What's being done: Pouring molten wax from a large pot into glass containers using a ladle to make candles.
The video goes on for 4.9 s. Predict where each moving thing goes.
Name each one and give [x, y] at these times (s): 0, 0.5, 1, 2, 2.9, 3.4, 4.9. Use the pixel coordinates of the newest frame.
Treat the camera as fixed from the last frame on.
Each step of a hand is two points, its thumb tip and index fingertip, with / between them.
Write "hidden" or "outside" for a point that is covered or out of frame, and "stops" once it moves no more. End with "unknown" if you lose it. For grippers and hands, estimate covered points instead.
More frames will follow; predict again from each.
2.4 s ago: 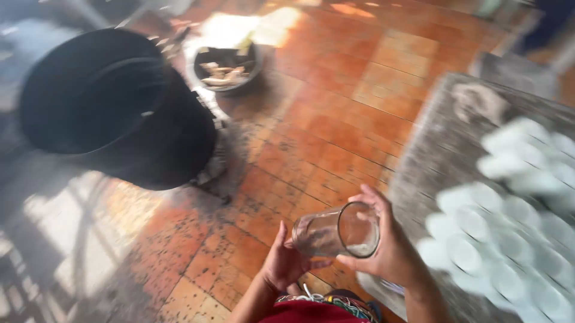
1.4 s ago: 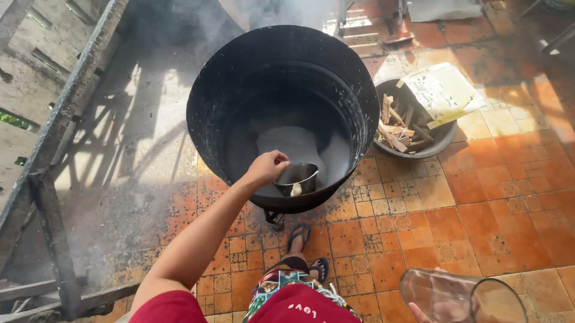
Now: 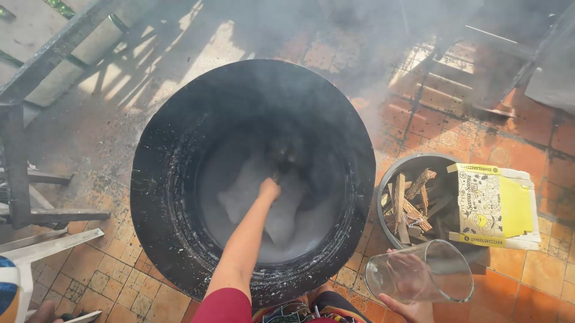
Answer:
clear glass candle jar: [419, 273] [402, 278] [385, 283] [275, 206] [255, 195] [255, 198] [255, 206]
metal ladle with wooden handle: [285, 158] [278, 149] [295, 159] [105, 212] [72, 208] [56, 187] [64, 218]
left hand: [276, 186]/[273, 184] [284, 186]/[278, 183] [283, 192]/[281, 193] outside/[80, 300] outside/[45, 302] outside/[14, 269] outside/[20, 295]

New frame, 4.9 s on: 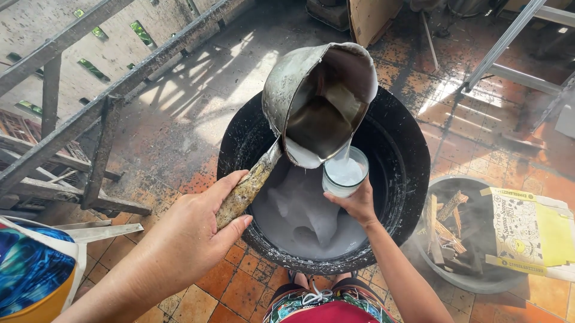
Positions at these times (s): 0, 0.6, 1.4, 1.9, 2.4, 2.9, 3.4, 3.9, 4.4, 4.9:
clear glass candle jar: [345, 172] [351, 169] [356, 168] [386, 180] [481, 238] [498, 239] [428, 198] [344, 166] [310, 163] [308, 167]
metal ladle with wooden handle: [316, 108] [334, 108] [376, 114] [366, 101] [334, 153] [339, 163] [302, 140] [253, 99] [244, 99] [249, 93]
left hand: [246, 222]/[245, 174] [252, 236]/[254, 180] [267, 264]/[264, 202] [274, 210]/[281, 175] [324, 180]/[321, 180] [335, 190]/[332, 188] [282, 188]/[284, 181] [206, 220]/[205, 187] [186, 247]/[185, 199] [188, 253]/[178, 198]
right hand: [327, 195]/[353, 161] [332, 193]/[359, 160] [335, 191]/[366, 156] [362, 201]/[384, 173] [440, 239]/[470, 225] [455, 245]/[488, 222] [397, 217]/[419, 186] [322, 194]/[339, 160] [292, 191]/[314, 151] [291, 193]/[310, 156]

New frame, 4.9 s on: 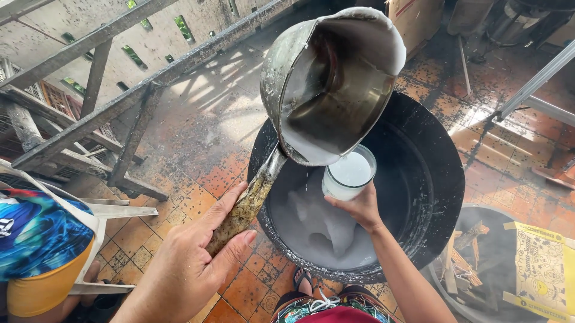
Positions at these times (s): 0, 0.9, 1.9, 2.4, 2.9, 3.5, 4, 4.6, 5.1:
clear glass candle jar: [349, 173] [389, 199] [493, 247] [466, 238] [399, 250] outside outside outside outside
metal ladle with wooden handle: [328, 92] [345, 84] [335, 189] [322, 231] [312, 244] hidden hidden hidden hidden
left hand: [249, 238]/[241, 184] [265, 190]/[279, 172] [326, 220]/[327, 216] [317, 253]/[312, 250] [311, 248]/[306, 244] outside outside outside unknown
right hand: [328, 197]/[350, 163] [365, 224]/[387, 193] [455, 262]/[482, 232] [435, 260]/[446, 230] [375, 284]/[381, 240] outside outside outside outside

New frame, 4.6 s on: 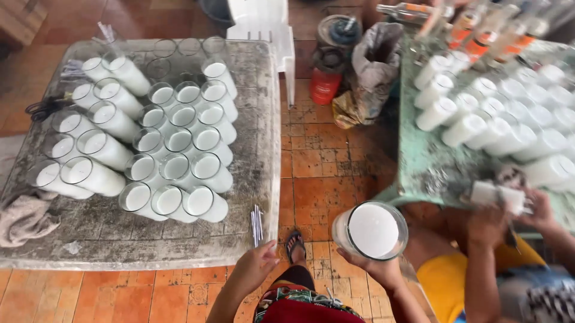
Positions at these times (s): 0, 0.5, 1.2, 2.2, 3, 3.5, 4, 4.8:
clear glass candle jar: [370, 231] [311, 119] [203, 25] [174, 47] [179, 59] [179, 59] [179, 59] hidden
clear glass candle jar: [159, 74] [159, 74] [159, 74] [159, 74] [159, 74] [159, 74] [137, 50] outside
left hand: [279, 264]/[275, 242] [309, 112]/[273, 52] [229, 44]/outside [191, 62]/[156, 20] [195, 73]/[163, 37] [163, 49]/[124, 48] [144, 28]/[86, 22] outside
right hand: [344, 256]/[366, 225] [302, 146]/[306, 120] [245, 76]/[228, 33] [283, 74]/[283, 70] [286, 82]/[286, 76] unknown

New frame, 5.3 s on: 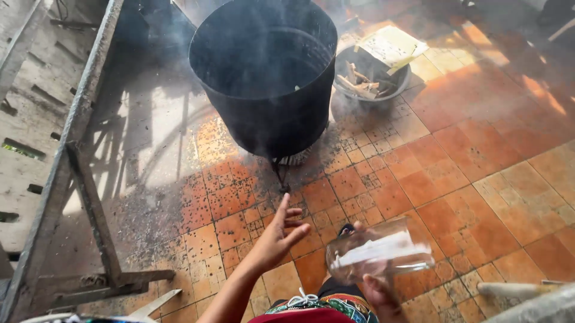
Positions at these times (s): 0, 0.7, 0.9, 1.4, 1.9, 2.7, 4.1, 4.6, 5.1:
metal ladle with wooden handle: [296, 88] [296, 88] [286, 99] [283, 39] [264, 53] [276, 44] outside outside outside
clear glass candle jar: [379, 251] [396, 43] [386, 22] outside outside outside outside outside outside
left hand: [308, 227]/[286, 192] [281, 60]/[268, 64] [299, 110]/[294, 113] [289, 61]/[289, 67] [279, 63]/[276, 70] [288, 57]/[287, 61] outside outside outside
right hand: [364, 277]/[370, 231] [384, 55]/[389, 43] unknown

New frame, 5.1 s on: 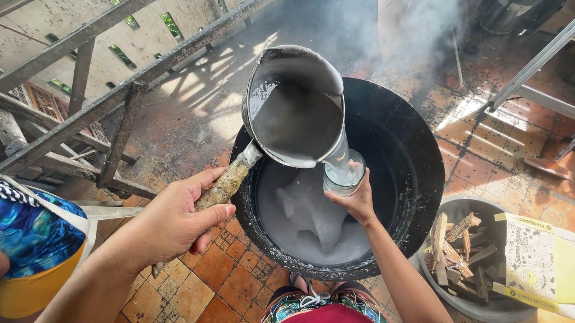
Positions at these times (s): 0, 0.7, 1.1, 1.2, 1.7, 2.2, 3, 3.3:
metal ladle with wooden handle: [293, 109] [294, 104] [298, 105] [298, 105] [305, 108] [313, 117] [329, 128] [325, 118]
clear glass candle jar: [343, 174] [342, 176] [341, 176] [341, 176] [342, 173] [345, 175] [346, 185] [354, 190]
left hand: [232, 210]/[240, 166] [230, 209]/[228, 160] [231, 212]/[226, 162] [231, 214]/[228, 162] [233, 223]/[235, 171] [236, 240]/[237, 182] [237, 263]/[236, 196] [225, 245]/[239, 195]
right hand: [326, 194]/[351, 166] [325, 196]/[349, 167] [323, 197]/[346, 166] [323, 197]/[346, 165] [324, 197]/[349, 163] [326, 199]/[353, 160] [327, 209]/[354, 165] [333, 212]/[358, 170]

